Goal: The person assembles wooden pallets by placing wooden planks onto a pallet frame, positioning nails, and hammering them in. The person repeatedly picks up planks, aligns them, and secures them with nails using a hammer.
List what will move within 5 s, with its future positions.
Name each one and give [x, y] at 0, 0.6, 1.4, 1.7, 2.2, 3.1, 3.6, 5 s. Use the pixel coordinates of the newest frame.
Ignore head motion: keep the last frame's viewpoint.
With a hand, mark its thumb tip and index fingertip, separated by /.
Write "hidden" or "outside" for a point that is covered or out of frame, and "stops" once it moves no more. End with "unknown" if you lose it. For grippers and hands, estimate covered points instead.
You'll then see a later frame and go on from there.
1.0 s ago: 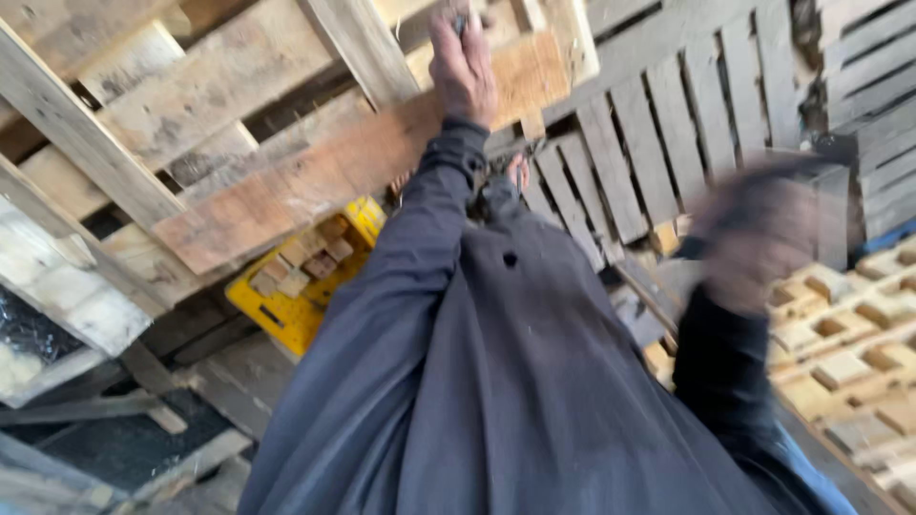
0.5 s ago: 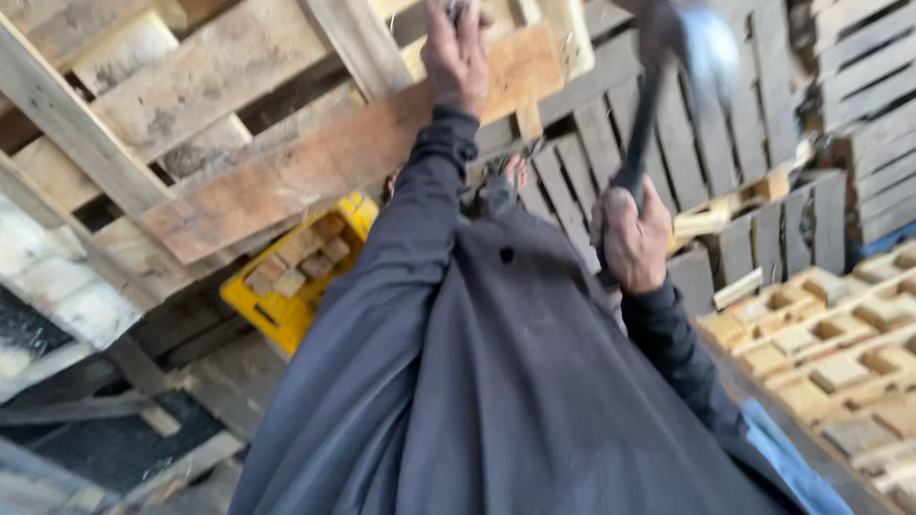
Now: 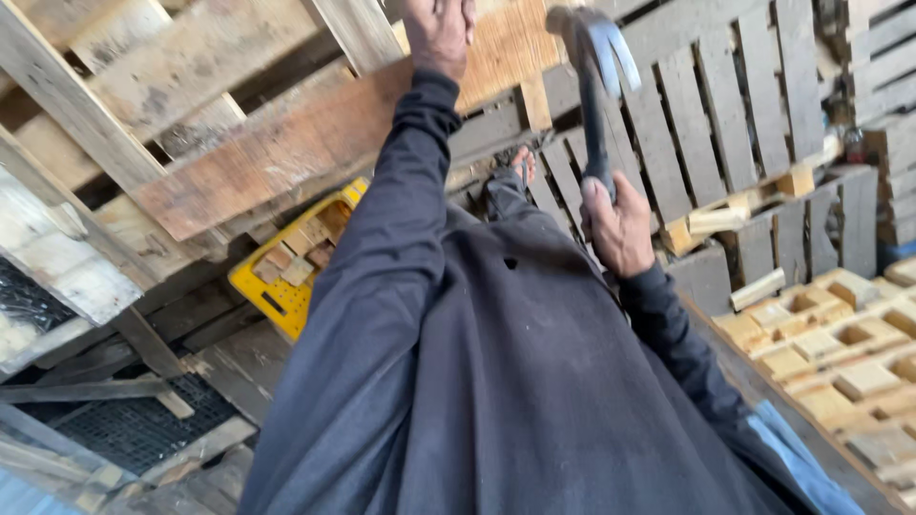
claw hammer: [593, 114] [579, 120] [760, 118] [606, 65] [616, 56] [645, 103] outside hidden
wooden pallet with reddish plank: [329, 114] [329, 114] [329, 114] [329, 114] [329, 114] [329, 114] [329, 114] [380, 93]
handful of nails: [462, 0] [475, 19] [468, 8] outside outside hidden hidden hidden
left hand: outside [506, 17]/[498, 9] outside outside outside outside outside [228, 211]/[152, 155]
right hand: [594, 186]/[594, 198] [569, 186]/[571, 195] [684, 205]/[655, 167] [609, 134]/[608, 150] [620, 134]/[618, 147] [594, 122]/[597, 130] [575, 26]/[593, 14] [429, 126]/[404, 92]

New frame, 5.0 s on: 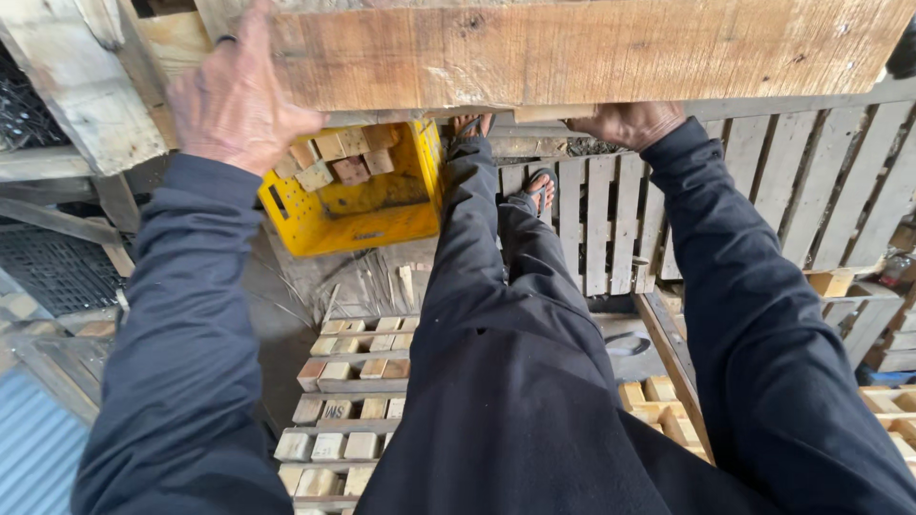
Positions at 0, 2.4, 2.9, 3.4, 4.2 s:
wooden pallet with reddish plank: [551, 50] [476, 59] [472, 71] [485, 80] [556, 51]
left hand: [317, 115]/[260, 6] [529, 104]/[508, 47] unknown
right hand: [566, 107]/[564, 58] [545, 89]/[528, 59] [552, 90]/[532, 78] [568, 142]/[600, 84] [653, 436]/[634, 402]

